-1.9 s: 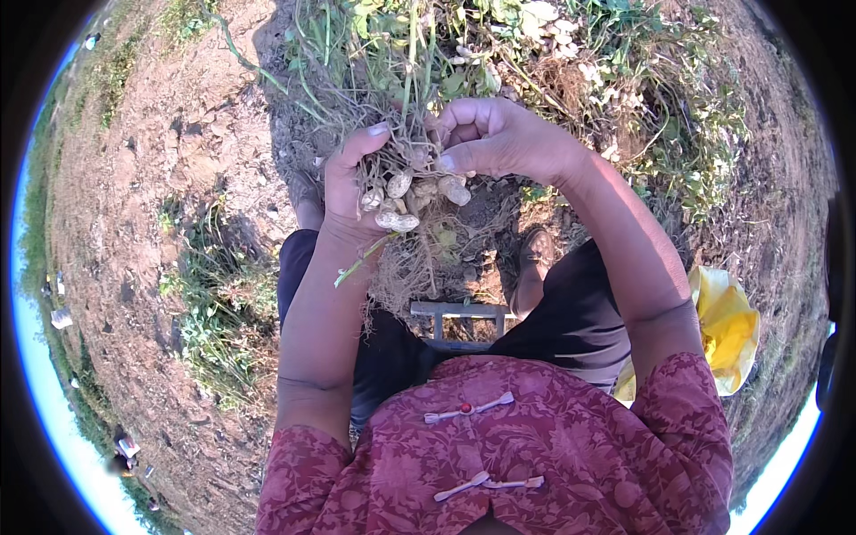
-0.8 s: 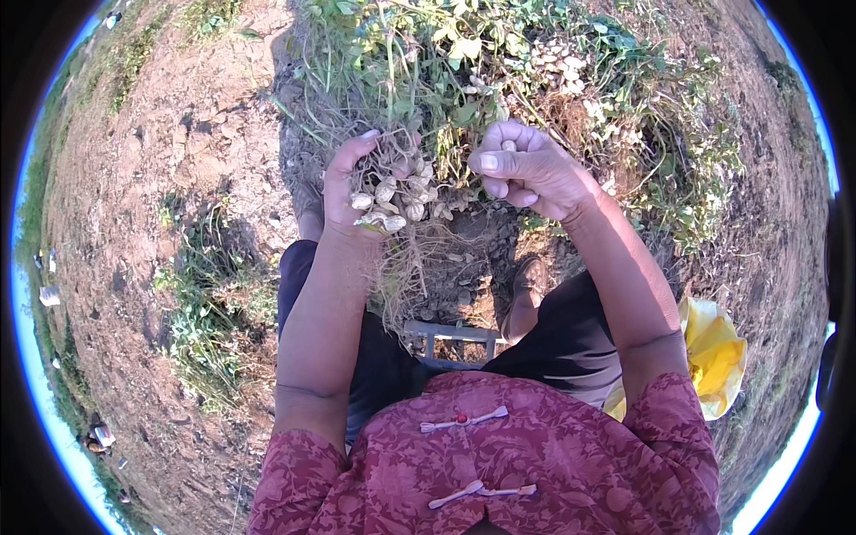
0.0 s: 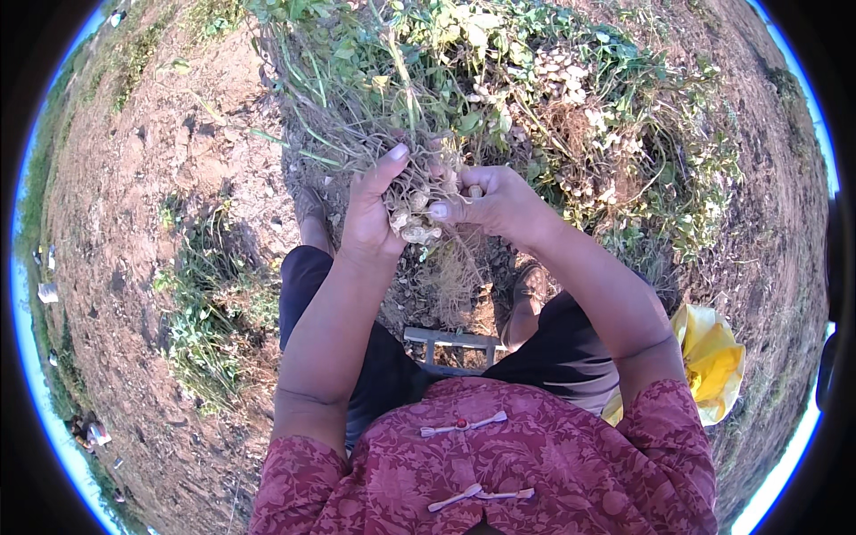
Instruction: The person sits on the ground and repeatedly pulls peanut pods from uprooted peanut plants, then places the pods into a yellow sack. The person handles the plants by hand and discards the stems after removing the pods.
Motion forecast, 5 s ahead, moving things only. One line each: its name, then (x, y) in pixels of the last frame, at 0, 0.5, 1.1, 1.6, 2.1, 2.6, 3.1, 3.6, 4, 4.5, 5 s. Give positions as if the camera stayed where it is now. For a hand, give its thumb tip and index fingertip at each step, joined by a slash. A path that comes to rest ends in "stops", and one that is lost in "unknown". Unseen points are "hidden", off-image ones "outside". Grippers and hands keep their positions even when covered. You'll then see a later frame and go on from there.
uprooted peanut plant: (397, 144) (404, 143) (399, 151) (408, 159) (374, 140) (371, 141) (357, 143) (369, 147) (366, 139) (371, 138) (387, 154)
handful of peanut pods: (473, 193) (473, 187) (493, 191) (473, 193) (730, 288) hidden hidden hidden hidden hidden hidden
left hand: (403, 151)/(421, 142) (410, 153)/(420, 144) (392, 154)/(422, 156) (394, 151)/(433, 154) (329, 149)/(372, 137) (361, 132)/(375, 132) (374, 135)/(374, 132) (342, 142)/(389, 140) (348, 137)/(394, 123) (350, 138)/(417, 130) (356, 142)/(398, 152)
right hand: (432, 213)/(434, 197) (430, 208)/(436, 191) (484, 206)/(478, 196) (448, 224)/(448, 201) (720, 280)/(723, 283) (708, 244)/(708, 235) (397, 204)/(407, 185) (445, 171)/(448, 172) (445, 175)/(441, 161) (422, 216)/(411, 203) (443, 231)/(431, 226)

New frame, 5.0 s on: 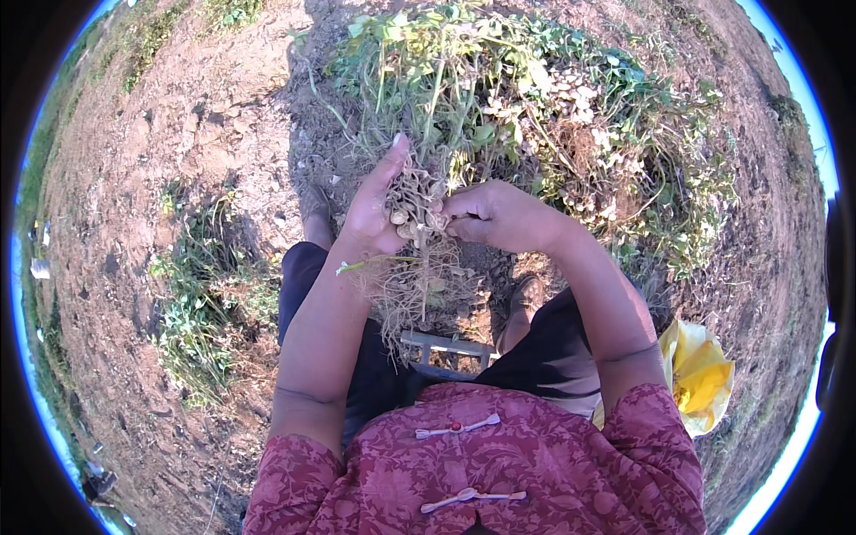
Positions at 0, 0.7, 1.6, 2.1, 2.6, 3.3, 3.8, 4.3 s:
uprooted peanut plant: (412, 154) (418, 145) (429, 154) (375, 147) (390, 157) (350, 138) (368, 135) (396, 122)
handful of peanut pods: hidden hidden hidden hidden (465, 222) (458, 228) (470, 232) (453, 208)
left hand: (383, 140)/(422, 153) (403, 141)/(457, 146) (416, 159)/(440, 155) (347, 151)/(384, 138) (368, 158)/(403, 152) (319, 147)/(338, 138) (346, 139)/(377, 126) (389, 138)/(426, 137)
right hand: (459, 232)/(446, 227) (445, 213)/(428, 175) (441, 245)/(454, 239) (430, 245)/(420, 231) (442, 219)/(434, 211) (449, 237)/(435, 231) (441, 226)/(440, 223) (425, 193)/(434, 188)

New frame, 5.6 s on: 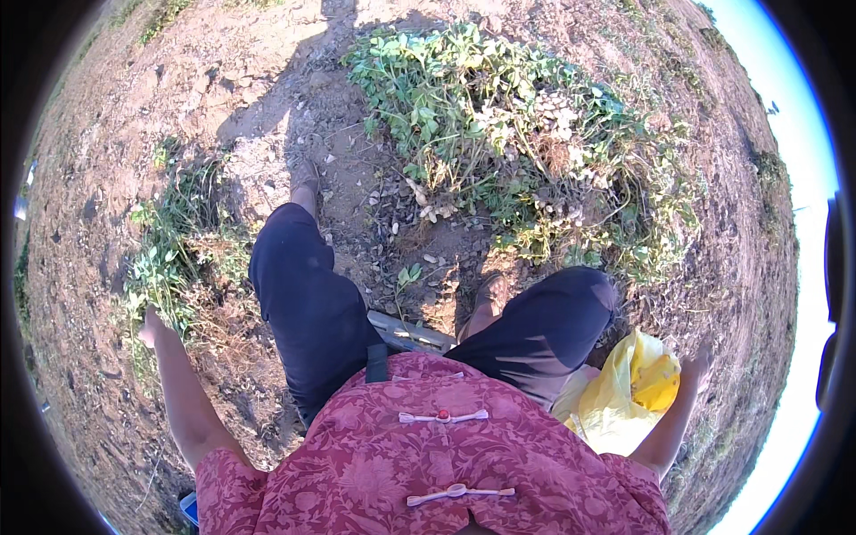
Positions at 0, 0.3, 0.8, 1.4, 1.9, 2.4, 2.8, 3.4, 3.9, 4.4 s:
uprooted peanut plant: (415, 154) (415, 154) (423, 145) (449, 107) (421, 107) (417, 110) (429, 120) (413, 112) (413, 126) (420, 130)
left hand: (149, 302)/(145, 323) (305, 124)/(282, 109) (378, 119)/(374, 119) (465, 169)/(441, 129) (434, 136)/(436, 125) (431, 142)/(434, 126) (443, 148)/(442, 136) (436, 139)/(431, 138) (423, 135)/(427, 159) (431, 141)/(432, 165)
right hand: (684, 356)/(702, 346) (578, 224)/(581, 217) (429, 183)/(446, 186) (454, 138)/(466, 135) (493, 111)/(488, 101) (453, 151)/(452, 143) (428, 184)/(453, 162) (436, 168)/(436, 162) (452, 186)/(438, 187) (432, 182)/(428, 178)

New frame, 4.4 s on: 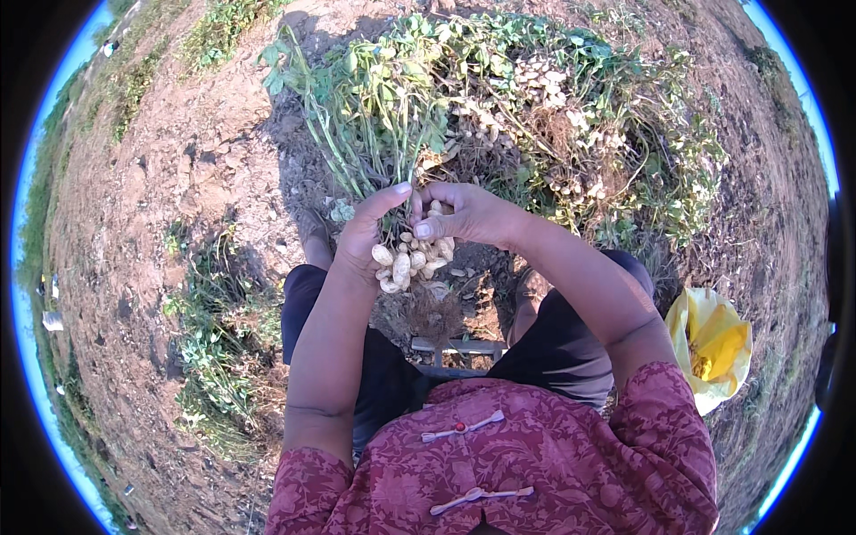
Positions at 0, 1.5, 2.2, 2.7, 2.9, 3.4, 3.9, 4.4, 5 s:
uprooted peanut plant: (381, 181) (386, 174) (415, 182) (369, 172) (362, 170) (355, 170) (367, 167) (388, 174) (369, 169)
left hand: (402, 183)/(413, 208) (415, 187)/(424, 195) (419, 208)/(424, 243) (381, 187)/(402, 195) (372, 184)/(392, 199) (362, 166)/(379, 167) (387, 170)/(403, 185) (414, 195)/(422, 209) (380, 181)/(400, 211)
right hand: (418, 230)/(416, 218) (433, 188)/(430, 196) (452, 244)/(453, 247) (713, 268)/(719, 269) (717, 327)/(726, 324) (517, 198)/(516, 184) (425, 220)/(429, 219) (443, 244)/(440, 238) (432, 229)/(417, 225)

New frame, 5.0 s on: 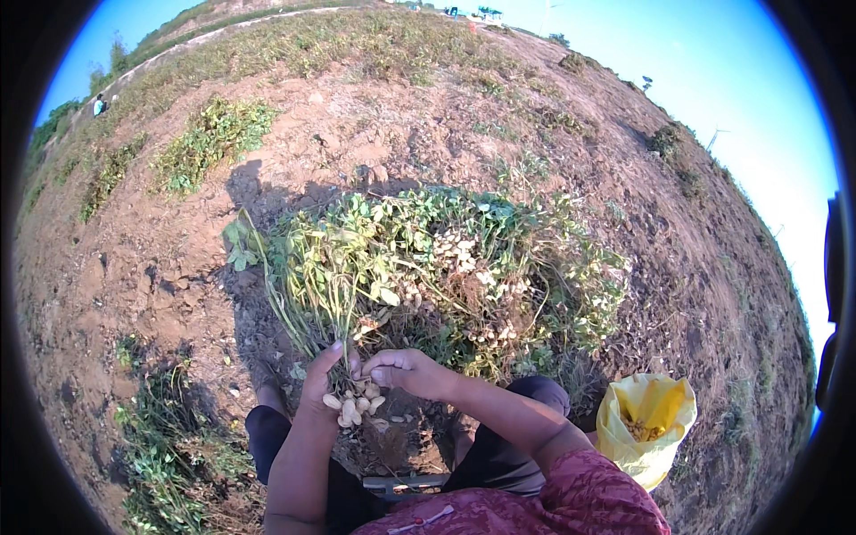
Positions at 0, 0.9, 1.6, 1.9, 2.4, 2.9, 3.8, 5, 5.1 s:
uprooted peanut plant: (328, 334) (314, 333) (304, 329) (281, 329) (313, 336) (285, 335) (309, 331) (297, 334) (280, 337)
handful of peanut pods: hidden hidden (371, 367) (374, 410) (373, 376) (387, 370) (384, 392) (370, 390) (376, 409)
left hand: (336, 343)/(350, 365) (328, 337)/(337, 342) (338, 337)/(325, 330) (310, 327)/(293, 323) (346, 341)/(318, 338) (319, 330)/(304, 328) (347, 337)/(317, 327) (325, 331)/(306, 329) (307, 329)/(312, 328)
right hand: (374, 377)/(363, 375) (381, 373)/(379, 370) (363, 380)/(369, 387) (376, 423)/(376, 430) (359, 389)/(369, 383) (381, 370)/(376, 360) (362, 386)/(374, 401) (360, 404)/(365, 403) (364, 415)/(364, 412)

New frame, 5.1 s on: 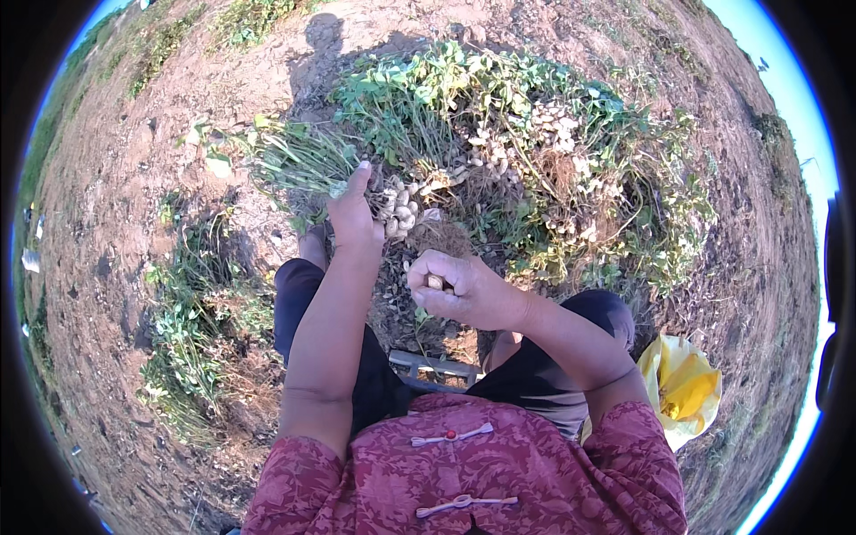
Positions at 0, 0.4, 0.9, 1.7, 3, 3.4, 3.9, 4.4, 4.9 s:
uprooted peanut plant: (334, 177) (379, 180) (374, 186) (318, 169) (362, 180) (367, 185) (365, 182) (364, 186) (359, 171)
handful of peanut pods: (436, 282) (468, 226) (454, 241) hidden hidden hidden hidden hidden hidden
handful of peanut pods: hidden hidden hidden hidden (435, 219) (434, 229) (432, 242) (421, 246) hidden
left hand: (370, 170)/(377, 170) (401, 179)/(418, 181) (400, 184)/(411, 184) (350, 168)/(358, 176) (391, 173)/(406, 174) (386, 180)/(400, 185) (394, 179)/(409, 178) (399, 185)/(405, 183) (410, 182)/(382, 168)
right hand: (420, 287)/(420, 282) (440, 240)/(449, 237) (427, 256)/(438, 248) (679, 318)/(681, 318) (421, 236)/(433, 224) (432, 234)/(428, 228) (421, 243)/(428, 234) (400, 277)/(430, 235) (412, 241)/(427, 248)

